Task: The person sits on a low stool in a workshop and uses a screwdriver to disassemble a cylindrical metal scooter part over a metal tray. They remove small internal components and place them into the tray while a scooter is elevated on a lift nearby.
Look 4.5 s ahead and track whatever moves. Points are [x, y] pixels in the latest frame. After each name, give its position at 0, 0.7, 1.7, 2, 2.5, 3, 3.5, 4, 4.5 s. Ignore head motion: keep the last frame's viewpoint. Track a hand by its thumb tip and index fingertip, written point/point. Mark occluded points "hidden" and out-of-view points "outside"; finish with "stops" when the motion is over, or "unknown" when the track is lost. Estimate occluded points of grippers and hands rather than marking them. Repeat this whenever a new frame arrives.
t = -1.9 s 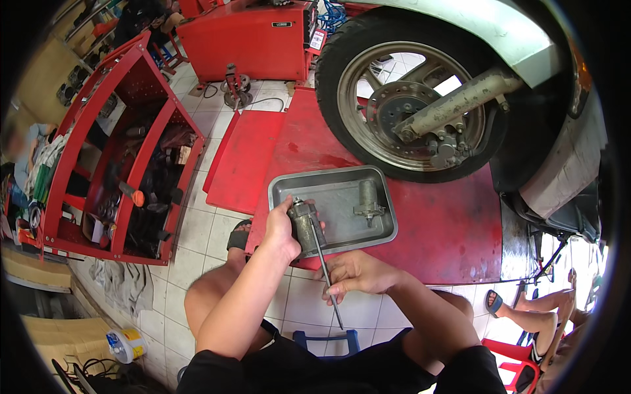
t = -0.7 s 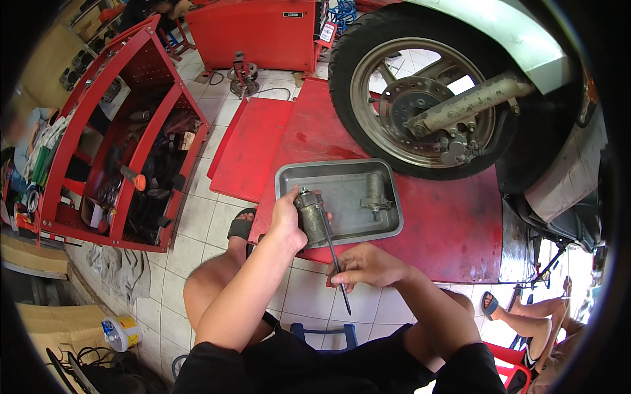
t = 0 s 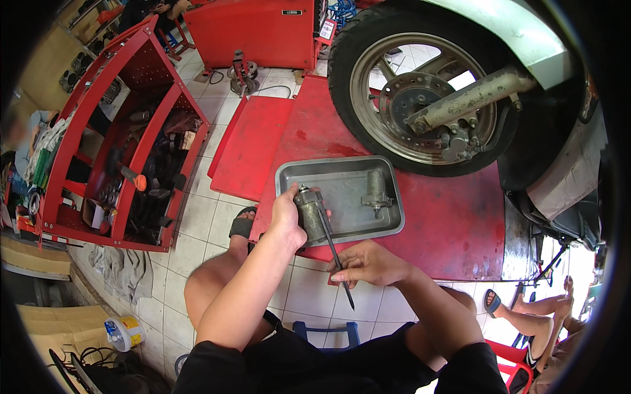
cylindrical metal starter motor: [312, 215] [313, 216] [320, 217] [311, 216] [311, 217] [308, 216] [295, 211] [283, 207] [275, 200]
long dark screwdriver shaft: [336, 258] [334, 267] [343, 266] [336, 261] [337, 265] [335, 258] [329, 267] [347, 248] [346, 235]
left hand: [294, 184]/[319, 189] [296, 185]/[320, 192] [303, 187]/[326, 193] [294, 186]/[320, 193] [294, 187]/[321, 192] [290, 186]/[316, 190] [273, 177]/[291, 188] [256, 177]/[276, 185] [247, 172]/[268, 178]
right hand: [337, 279]/[330, 272] [337, 283]/[326, 272] [343, 277]/[333, 266] [334, 276]/[328, 267] [330, 279]/[323, 269] [332, 274]/[321, 259] [328, 274]/[323, 257] [343, 241]/[336, 241] [349, 245]/[341, 227]

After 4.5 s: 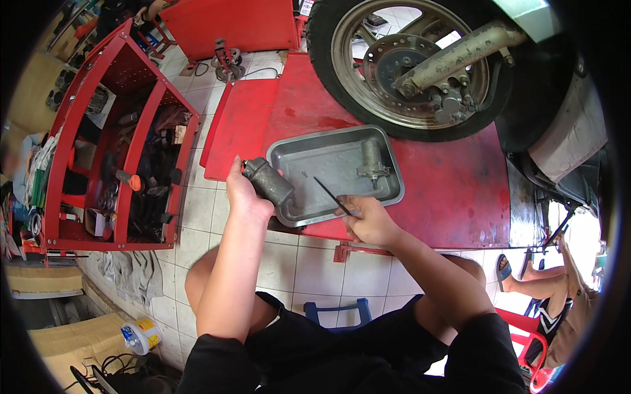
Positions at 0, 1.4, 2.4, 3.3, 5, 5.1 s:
cylindrical metal starter motor: [268, 180] [276, 177] [278, 178] [282, 176] [304, 178] [304, 177]
long dark screwdriver shaft: [345, 209] [343, 220] [345, 205] [345, 187] [341, 218] [341, 218]
left hand: [237, 156]/[259, 160] [243, 153]/[267, 155] [248, 152]/[268, 155] [250, 151]/[275, 154] [268, 144]/[301, 153] [268, 144]/[301, 153]
right hand: [350, 219]/[339, 202] [354, 228]/[339, 220] [359, 211]/[342, 201] [351, 198]/[349, 197] [356, 223]/[350, 241] [356, 223]/[352, 242]

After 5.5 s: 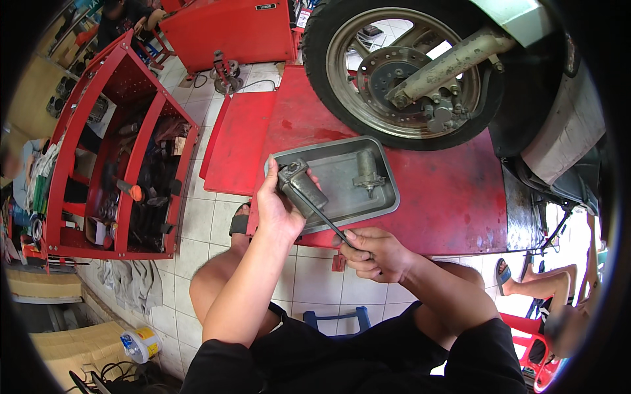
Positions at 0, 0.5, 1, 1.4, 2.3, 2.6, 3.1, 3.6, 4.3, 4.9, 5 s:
cylindrical metal starter motor: [302, 188] [301, 193] [302, 195] [308, 194] [284, 189] [289, 190] [286, 186] [287, 188] [315, 202] [316, 203] [319, 205]
long dark screwdriver shaft: [335, 229] [337, 223] [338, 223] [337, 225] [320, 217] [325, 220] [318, 224] [329, 215] [338, 237] [336, 242] [338, 249]
left hand: [268, 158]/[298, 164] [274, 168]/[290, 170] [277, 166]/[291, 174] [286, 163]/[297, 173] [262, 159]/[273, 160] [280, 165]/[283, 164] [266, 162]/[279, 161] [260, 166]/[273, 162] [307, 174]/[309, 183] [309, 174]/[315, 182] [313, 177]/[319, 185]
right hand: [350, 228]/[346, 250] [346, 234]/[346, 234] [346, 234]/[347, 234] [346, 238]/[343, 247] [328, 224]/[327, 229] [325, 218]/[326, 230] [320, 222]/[316, 241] [344, 239]/[336, 214] [348, 263]/[343, 257] [339, 270]/[344, 258] [342, 273]/[335, 256]

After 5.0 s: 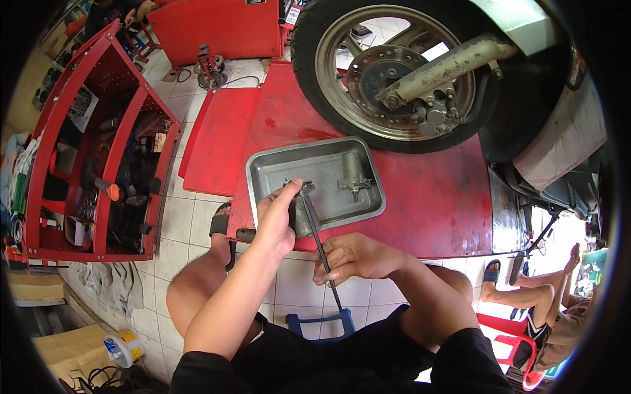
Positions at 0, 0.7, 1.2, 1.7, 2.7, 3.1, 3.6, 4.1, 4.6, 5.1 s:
long dark screwdriver shaft: [322, 254] [324, 255] [327, 254] [326, 254] [324, 254] [322, 254] [324, 252] [321, 258] [311, 265] [329, 249]
right hand: [327, 279]/[319, 261] [329, 281]/[316, 262] [329, 279]/[319, 261] [325, 275]/[315, 255] [323, 270]/[312, 257] [323, 267]/[313, 256] [325, 270]/[318, 267] [325, 274]/[316, 266] [320, 273]/[308, 260] [318, 262]/[309, 258]

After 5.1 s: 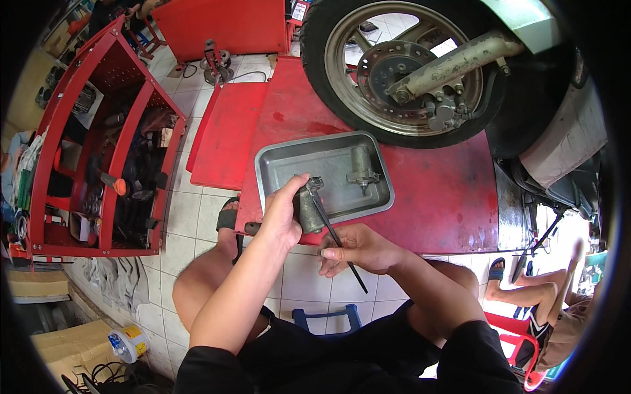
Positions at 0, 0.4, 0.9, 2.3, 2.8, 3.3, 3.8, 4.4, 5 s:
cylindrical metal starter motor: [310, 205] [310, 206] [305, 203] [268, 177] [271, 180] [259, 175] [257, 174] [259, 174] [265, 177]
long dark screwdriver shaft: [338, 242] [333, 246] [354, 217] [331, 216] [323, 211] [330, 191] [328, 203] stops
left hand: [304, 173]/[309, 181] [305, 176]/[309, 182] [312, 177]/[297, 176] [249, 145]/[255, 153] [252, 147]/[259, 154] [234, 145]/[244, 148] [234, 146]/[243, 149] [237, 146]/[247, 149] [241, 147]/[251, 150]
right hand: [327, 256]/[319, 252] [331, 260]/[319, 252] [338, 218]/[338, 209] [307, 211]/[312, 216] [307, 208]/[310, 208] [328, 199]/[323, 192] [320, 210]/[319, 207] [321, 209]/[315, 207] [333, 209]/[323, 205]

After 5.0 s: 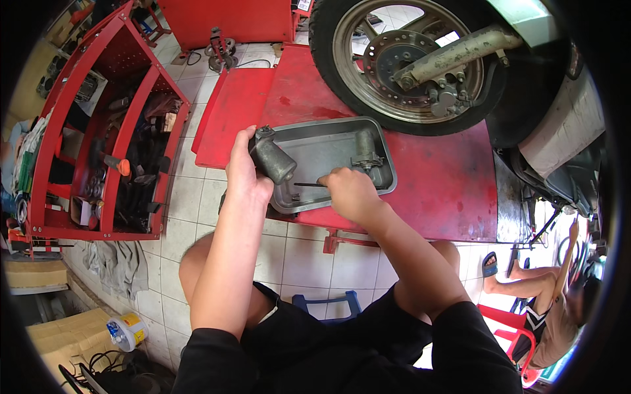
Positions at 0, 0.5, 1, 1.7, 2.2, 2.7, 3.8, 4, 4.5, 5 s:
cylindrical metal starter motor: [272, 157] [275, 157] [275, 157] [277, 156] [278, 155] [278, 157] [296, 169] [305, 159] [306, 176] [280, 147]
long dark screwdriver shaft: [337, 186] [337, 193] [337, 193] [341, 195] [346, 189] [339, 197] [343, 208] [356, 197] [374, 184] [381, 179]
left hand: [250, 126]/[259, 129] [253, 127]/[262, 130] [253, 127]/[263, 131] [255, 125]/[265, 128] [255, 125]/[265, 128] [256, 126]/[266, 130] [277, 138]/[298, 144] [276, 130]/[301, 132] [291, 143]/[318, 149] [242, 118]/[287, 119]
right hand: [337, 191]/[328, 188] [338, 199]/[329, 197] [338, 199]/[328, 196] [344, 200]/[330, 196] [346, 195]/[335, 191] [339, 202]/[333, 200] [357, 220]/[337, 225] [365, 213]/[347, 216] [378, 207]/[363, 202] [385, 206]/[371, 200]

